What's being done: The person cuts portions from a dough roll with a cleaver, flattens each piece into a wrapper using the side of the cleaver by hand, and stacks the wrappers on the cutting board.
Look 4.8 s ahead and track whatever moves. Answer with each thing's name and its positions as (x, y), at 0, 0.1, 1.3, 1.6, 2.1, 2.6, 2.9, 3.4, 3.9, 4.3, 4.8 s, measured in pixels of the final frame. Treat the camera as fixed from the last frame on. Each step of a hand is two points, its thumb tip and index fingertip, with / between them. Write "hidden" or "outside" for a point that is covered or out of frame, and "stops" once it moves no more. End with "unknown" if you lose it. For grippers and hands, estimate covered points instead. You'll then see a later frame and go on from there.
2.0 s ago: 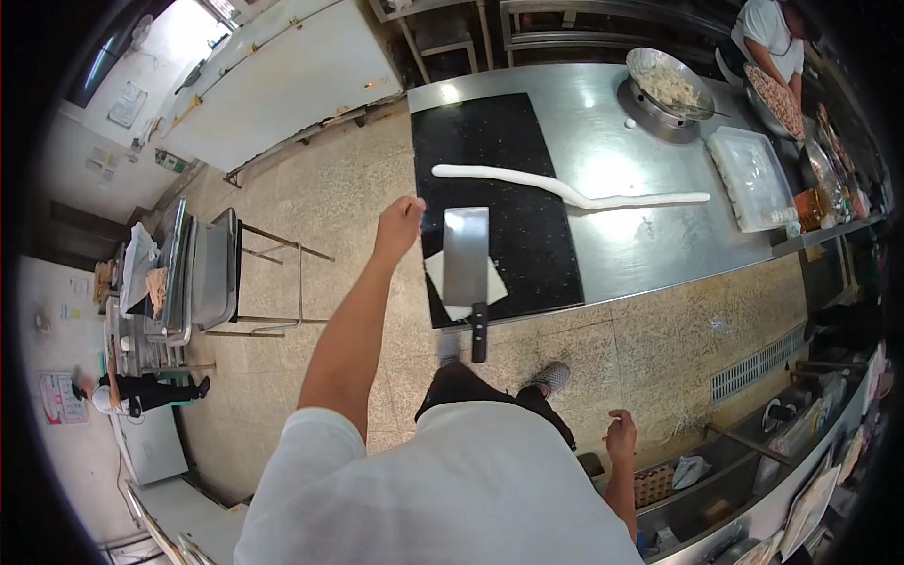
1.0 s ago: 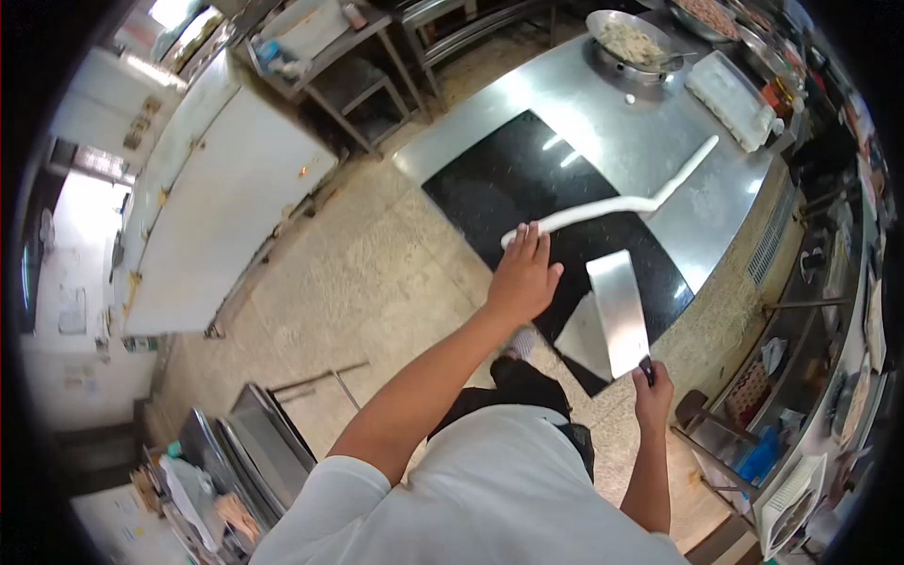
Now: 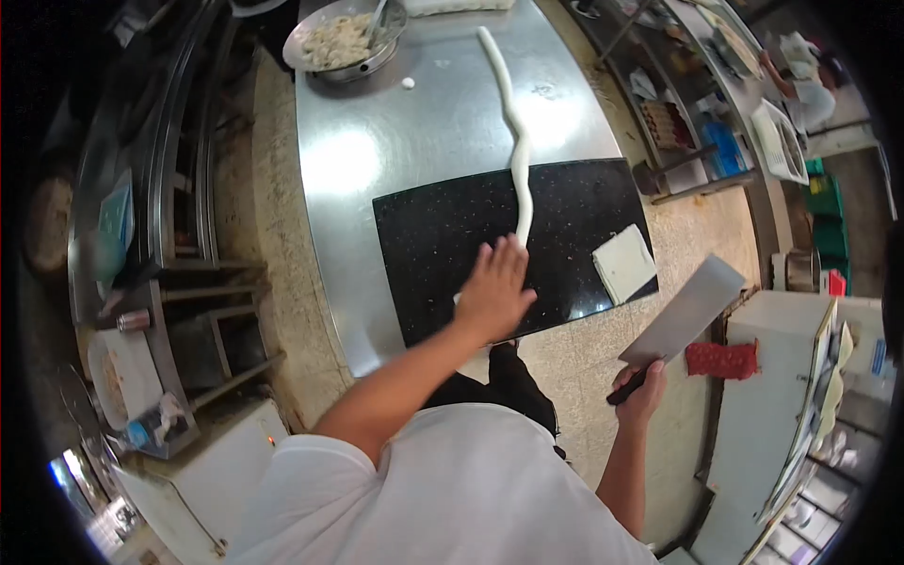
steel cleaver with black handle: (681, 319) (690, 327) (478, 311) (404, 268) (478, 355) (634, 285) (542, 317) (493, 329) (490, 328) (475, 342) (480, 346)
round white dough wrapper: hidden hidden hidden (376, 239) (413, 268) (451, 298) (474, 316) stops
left hand: (529, 281)/(514, 234) (535, 302)/(524, 256) (397, 250)/(390, 230) (390, 245)/(388, 231) (411, 298)/(390, 295) (516, 328)/(538, 293) (520, 318)/(538, 272) (532, 317)/(564, 287) (504, 335)/(541, 317) (499, 342)/(531, 324) (504, 346)/(534, 329)
right hand: (659, 352)/(637, 358) (663, 352)/(640, 355) (481, 367)/(482, 368) (425, 324)/(429, 318) (491, 408)/(496, 406) (630, 308)/(616, 309) (546, 354)/(542, 363) (503, 342)/(504, 348) (487, 353)/(510, 350) (476, 367)/(504, 362) (481, 367)/(512, 363)

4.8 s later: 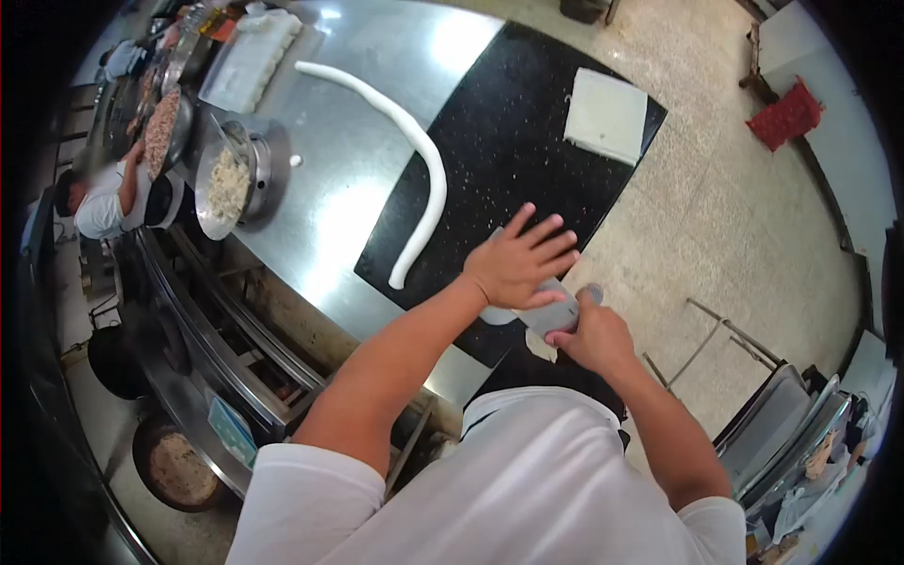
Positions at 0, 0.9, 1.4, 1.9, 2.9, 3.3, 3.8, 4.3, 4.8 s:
steel cleaver with black handle: (542, 305) (553, 340) (556, 336) (542, 338) (562, 267) (577, 339) (531, 329) (651, 239) (614, 167)
round white dough wrapper: (499, 312) (499, 312) (499, 312) (499, 312) (499, 312) (491, 301) (495, 318) (517, 54) (514, 54)
left hand: (557, 296)/(573, 256) (569, 329)/(584, 293) (575, 317)/(589, 276) (557, 329)/(569, 286) (580, 240)/(572, 178) (508, 278)/(497, 263) (489, 288)/(483, 270) (514, 68)/(488, 53) (419, 294)/(400, 292)
right hand: (552, 329)/(582, 301) (557, 356)/(580, 325) (562, 352)/(581, 323) (552, 359)/(568, 328) (570, 310)/(596, 286) (586, 387)/(603, 372) (559, 339)/(566, 315) (682, 283)/(685, 265) (621, 205)/(620, 211)

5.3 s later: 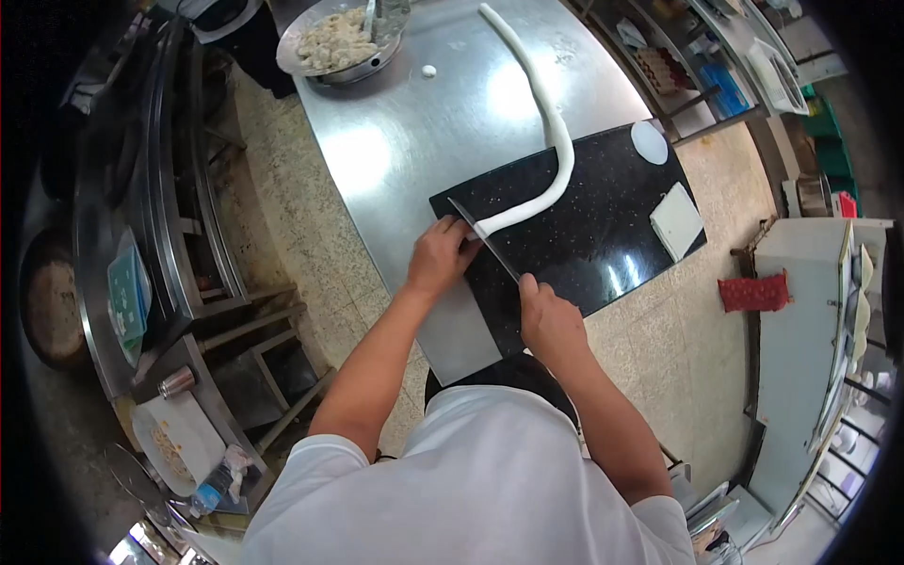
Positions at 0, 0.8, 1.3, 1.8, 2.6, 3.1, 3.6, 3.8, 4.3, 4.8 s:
steel cleaver with black handle: (490, 246) (680, 243) (550, 339) (562, 329) (565, 325) (579, 311) (591, 310) (560, 331) (563, 343) (578, 342)
round white dough wrapper: (470, 234) hidden hidden hidden (556, 304) stops
left hand: (477, 240)/(468, 227) (594, 307)/(605, 270) (581, 324)/(601, 294) (575, 336)/(600, 310) (588, 316)/(611, 292) (601, 305)/(622, 277) (618, 300)/(638, 268) (579, 328)/(605, 298) (586, 342)/(612, 314) (604, 298)/(589, 271)
right hand: (529, 298)/(530, 292) (676, 267)/(665, 276) (556, 349)/(557, 345) (556, 361)/(578, 344) (564, 353)/(585, 336) (572, 346)/(594, 329) (587, 337)/(608, 319) (556, 359)/(577, 341) (558, 360)/(573, 349) (561, 383)/(582, 376)

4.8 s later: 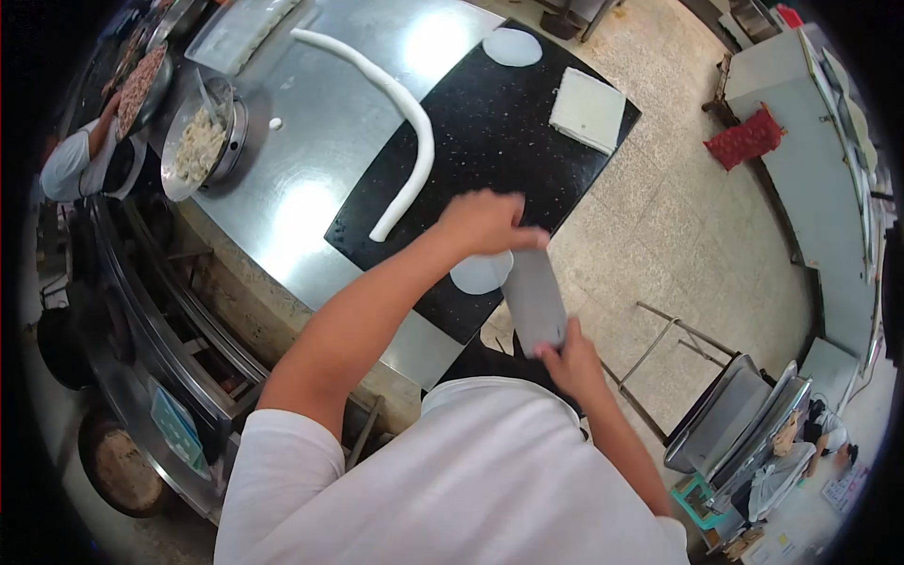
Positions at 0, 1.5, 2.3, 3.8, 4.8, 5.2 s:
steel cleaver with black handle: (534, 297) (606, 132) (432, 247) (600, 164) (511, 275) (520, 313)
long white dough roll: (415, 113) (415, 113) (398, 105) (405, 100) stops
round white dough wrapper: hidden hidden (378, 237) hidden (475, 270) (475, 270)
left hand: (533, 241)/(508, 219) (439, 189)/(413, 164) (380, 233)/(370, 220) (523, 300)/(530, 252) (524, 280)/(547, 239) (534, 318)/(556, 282)
right hand: (539, 344)/(562, 325) (615, 164)/(608, 172) (485, 284)/(490, 276) (613, 189)/(608, 201) (522, 304)/(546, 276) (523, 346)/(551, 305)

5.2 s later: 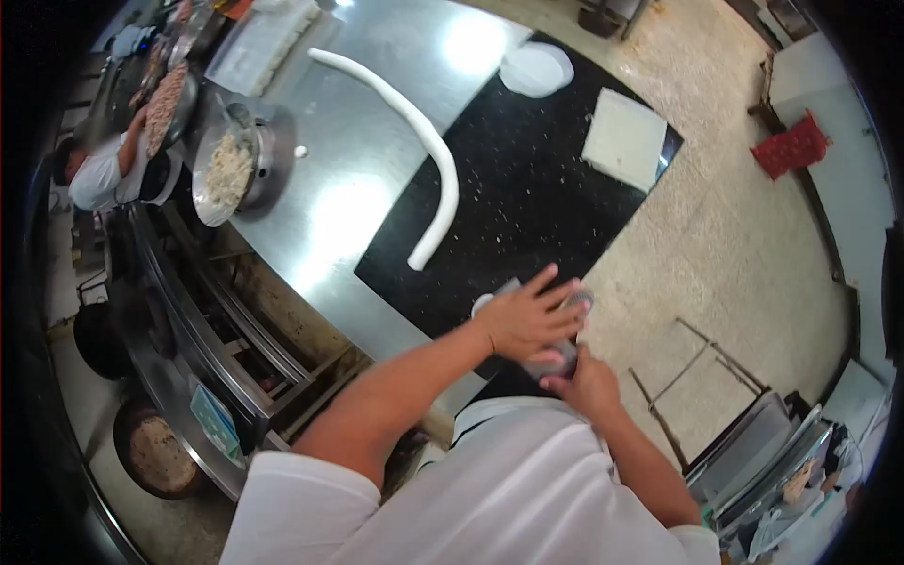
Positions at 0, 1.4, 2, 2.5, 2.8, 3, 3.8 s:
steel cleaver with black handle: (544, 353) (543, 337) (539, 357) (558, 336) (576, 321) (515, 277) (681, 216)
round white dough wrapper: (484, 307) (484, 307) (484, 307) (484, 307) (495, 323) (500, 318) (531, 80)
left hand: (556, 361)/(581, 326) (558, 318)/(572, 274) (549, 356)/(572, 312) (559, 299)/(548, 262) (513, 305)/(503, 286) (506, 312)/(500, 292) (521, 171)/(497, 136)
right hand: (544, 385)/(577, 344) (553, 360)/(573, 322) (545, 372)/(568, 345) (560, 386)/(585, 370) (588, 374)/(609, 358) (543, 322)/(559, 304) (681, 263)/(677, 264)

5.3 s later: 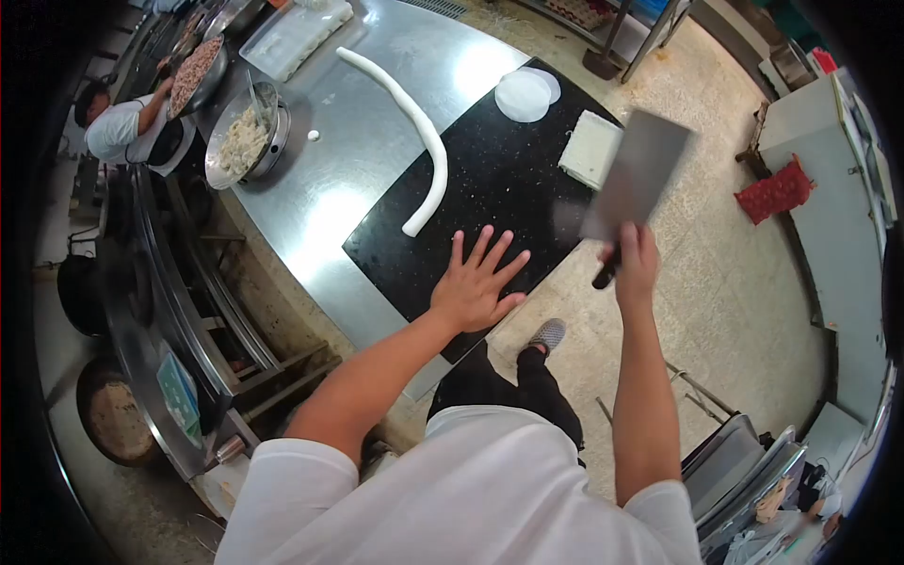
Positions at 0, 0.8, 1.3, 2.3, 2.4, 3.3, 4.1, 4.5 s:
steel cleaver with black handle: (634, 185) (510, 297) (502, 290) (520, 279) (508, 312) (538, 277) (512, 246) (502, 331)
left hand: (521, 293)/(524, 249) (531, 283)/(547, 236) (520, 288)/(545, 249) (541, 269)/(557, 229) (529, 299)/(547, 260) (555, 272)/(575, 229) (472, 269)/(467, 245) (478, 297)/(476, 272)
right hand: (626, 215)/(615, 225) (524, 313)/(536, 307) (511, 317)/(538, 298) (525, 311)/(553, 287) (519, 340)/(543, 315) (540, 300)/(568, 281) (529, 291)/(547, 280) (514, 330)/(521, 309)

